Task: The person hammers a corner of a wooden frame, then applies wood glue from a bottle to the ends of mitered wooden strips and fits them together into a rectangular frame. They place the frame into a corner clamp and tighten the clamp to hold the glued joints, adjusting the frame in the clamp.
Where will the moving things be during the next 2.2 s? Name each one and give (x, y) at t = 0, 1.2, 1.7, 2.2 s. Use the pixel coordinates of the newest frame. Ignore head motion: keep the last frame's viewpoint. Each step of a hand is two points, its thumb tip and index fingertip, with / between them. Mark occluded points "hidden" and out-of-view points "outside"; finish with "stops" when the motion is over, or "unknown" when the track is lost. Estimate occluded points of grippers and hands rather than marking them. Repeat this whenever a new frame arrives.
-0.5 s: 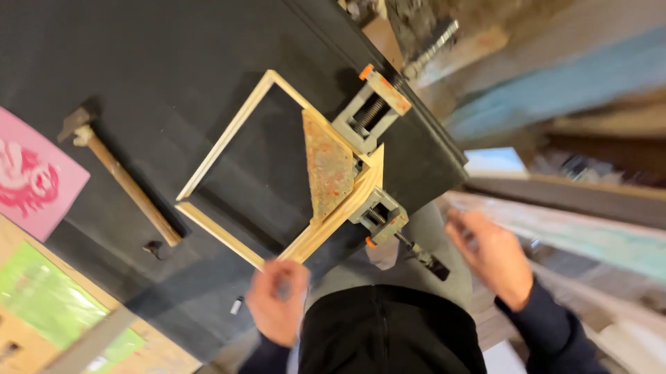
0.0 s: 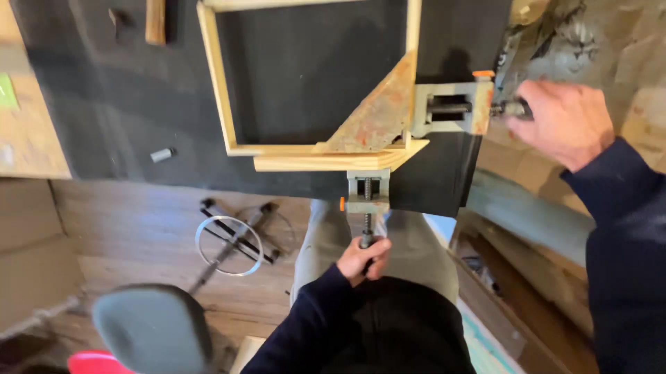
metal corner clamp: (393, 125) (410, 126) (403, 122) (394, 117)
rectangular wooden frame: (310, 75) (339, 87) (332, 95) (337, 101)
mitered wooden strip: (335, 162) (341, 151) (336, 146) (325, 143)
left hand: (387, 255)/(381, 263) (378, 235)/(369, 246) (381, 239)/(368, 241) (373, 244)/(362, 243)
right hand: (507, 130)/(530, 118) (506, 147)/(532, 135) (411, 177)/(440, 175) (408, 175)/(426, 175)

